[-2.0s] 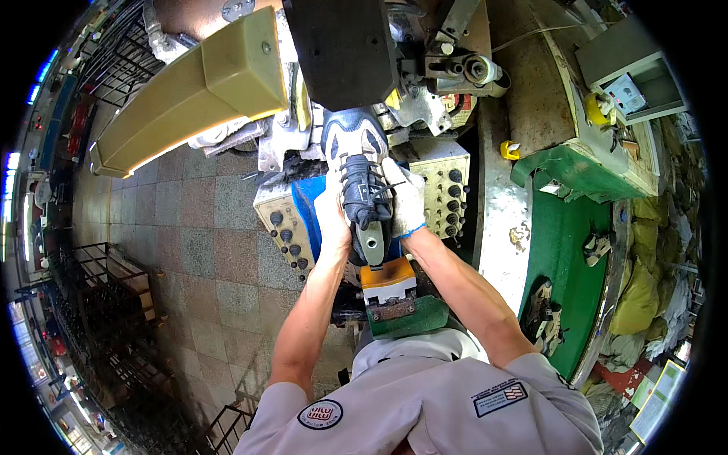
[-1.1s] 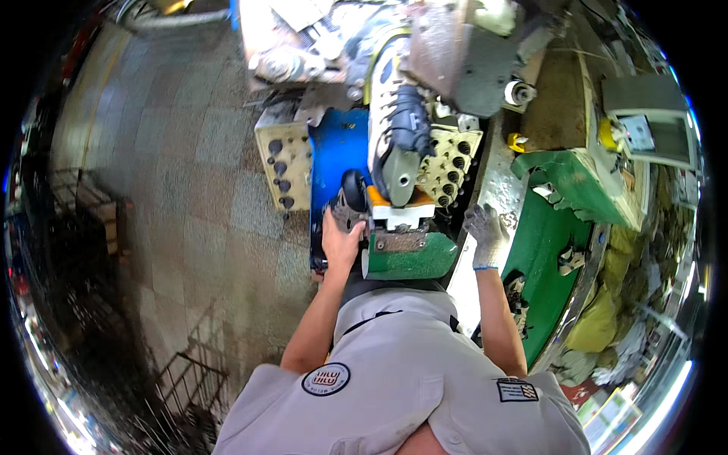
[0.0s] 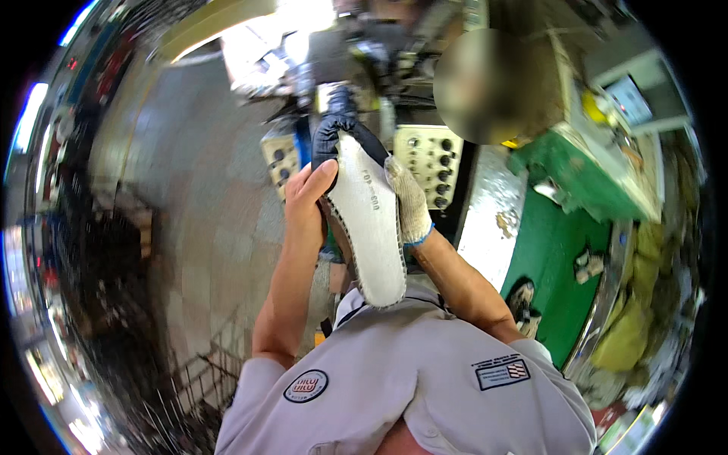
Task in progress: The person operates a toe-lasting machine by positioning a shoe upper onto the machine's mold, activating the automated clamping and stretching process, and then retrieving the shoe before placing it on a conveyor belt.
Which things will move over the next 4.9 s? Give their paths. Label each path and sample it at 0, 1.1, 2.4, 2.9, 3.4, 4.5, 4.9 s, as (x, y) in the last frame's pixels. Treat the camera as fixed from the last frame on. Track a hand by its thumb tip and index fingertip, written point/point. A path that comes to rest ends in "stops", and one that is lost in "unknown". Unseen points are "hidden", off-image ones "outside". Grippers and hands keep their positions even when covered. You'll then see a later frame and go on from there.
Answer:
tan and black sneaker on a last: (362, 210) (539, 312) (530, 314) stops
tan and black sneaker on a last: (588, 265) (588, 265) (531, 222) (398, 162) (352, 109) stops
left hand: (328, 173)/(340, 170) (487, 259)/(483, 248) (521, 166)/(515, 169) (363, 127)/(360, 124) (310, 99)/(306, 84) (323, 115)/(345, 121) (328, 118)/(348, 127)
right hand: (391, 167)/(362, 151) (546, 289)/(544, 298) (544, 230)/(530, 210) (426, 155)/(421, 138) (382, 97)/(378, 85) (376, 103)/(368, 104) (378, 107)/(369, 110)

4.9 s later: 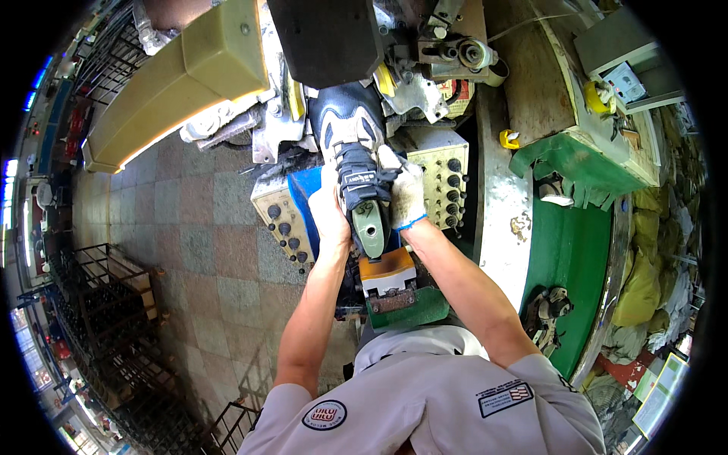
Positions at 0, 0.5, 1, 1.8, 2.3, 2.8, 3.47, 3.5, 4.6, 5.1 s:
tan and black sneaker on a last: hidden hidden hidden hidden hidden (350, 243) (309, 297) (313, 303) (541, 280) (542, 284)
tan and black sneaker on a last: (354, 165) (356, 170) (355, 165) (351, 169) (353, 165) (347, 179) stops
tan and black sneaker on a last: (554, 190) (554, 190) (554, 190) (554, 190) (554, 190) (554, 190) (554, 190) (554, 190) (554, 190) (560, 208)
left hand: (325, 173)/(351, 178) (336, 178)/(344, 173) (327, 171)/(349, 172) (336, 176)/(343, 165) (331, 177)/(340, 169) (369, 265)/(337, 263) (298, 351)/(295, 313) (297, 349)/(299, 312) (490, 262)/(482, 257) (467, 280)/(462, 277)
right hand: (384, 150)/(371, 154) (382, 154)/(372, 153) (386, 147)/(372, 151) (384, 153)/(370, 155) (387, 148)/(374, 153) (485, 218)/(474, 210) (468, 237)/(434, 217) (469, 245)/(421, 222) (554, 246)/(555, 254) (548, 204)/(546, 205)

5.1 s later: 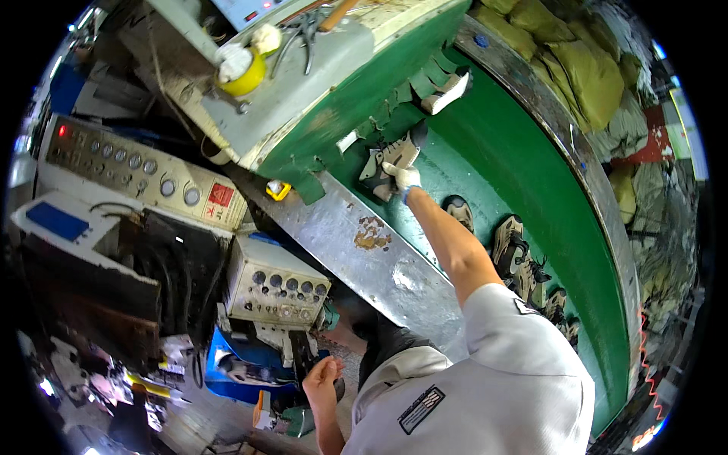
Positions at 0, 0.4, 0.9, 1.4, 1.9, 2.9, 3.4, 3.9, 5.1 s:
tan and black sneaker on a last: (248, 370) (248, 370) (248, 370) (248, 370) (248, 370) (248, 370) (248, 370) (276, 392) (452, 306)
tan and black sneaker on a last: (392, 159) (303, 308) (220, 402) (187, 398) (189, 392) (196, 397) (198, 403) (198, 403) hidden
left hand: (330, 362)/(331, 357) (244, 352)/(245, 336) (209, 391)/(207, 383) (191, 396)/(185, 387) (197, 385)/(206, 377) (209, 375)/(215, 369) (265, 388)/(262, 386) (288, 389)/(282, 387) (361, 329)/(356, 313)
right hand: (383, 165)/(387, 163) (331, 281)/(306, 286) (223, 380)/(217, 367) (189, 373)/(185, 360) (196, 365)/(194, 362) (193, 365)/(200, 365) (254, 334)/(255, 323) (287, 335)/(286, 326) (446, 258)/(439, 251)

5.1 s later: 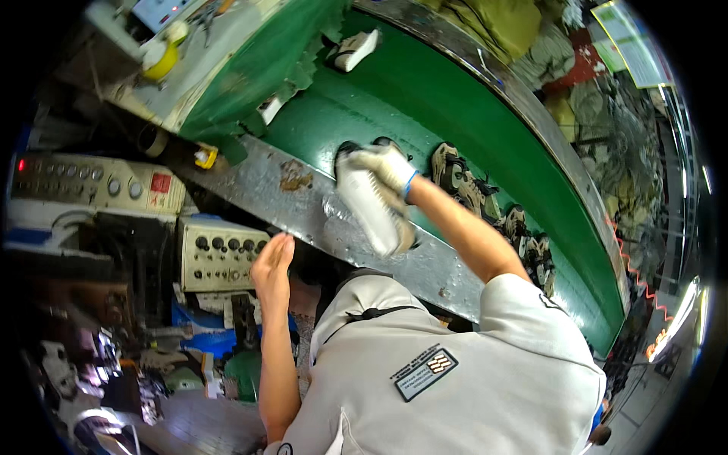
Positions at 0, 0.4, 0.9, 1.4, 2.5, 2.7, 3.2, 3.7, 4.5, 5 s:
tan and black sneaker on a last: (371, 202) (426, 162) (423, 160) (419, 158) (419, 158) (419, 158) (419, 158) (419, 158) (419, 158) hidden
tan and black sneaker on a last: (354, 50) (354, 50) (358, 51) (300, 147) (152, 370) (155, 363) (159, 362) (159, 364) (159, 379) (159, 379)
left hand: (286, 244)/(284, 235) (290, 264)/(285, 262) (303, 289)/(301, 293) (241, 253)/(239, 246) (159, 373)/(154, 370) (168, 362)/(170, 348) (175, 359)/(186, 350) (172, 357)/(181, 348) (256, 355)/(258, 357) (264, 350)/(259, 352)
right hand: (352, 160)/(350, 161) (397, 130)/(408, 130) (343, 55)/(370, 62) (330, 134)/(299, 138) (147, 345)/(145, 337) (151, 339)/(152, 336) (157, 336)/(156, 336) (158, 329)/(165, 337) (220, 267)/(223, 266) (218, 285)/(218, 279)

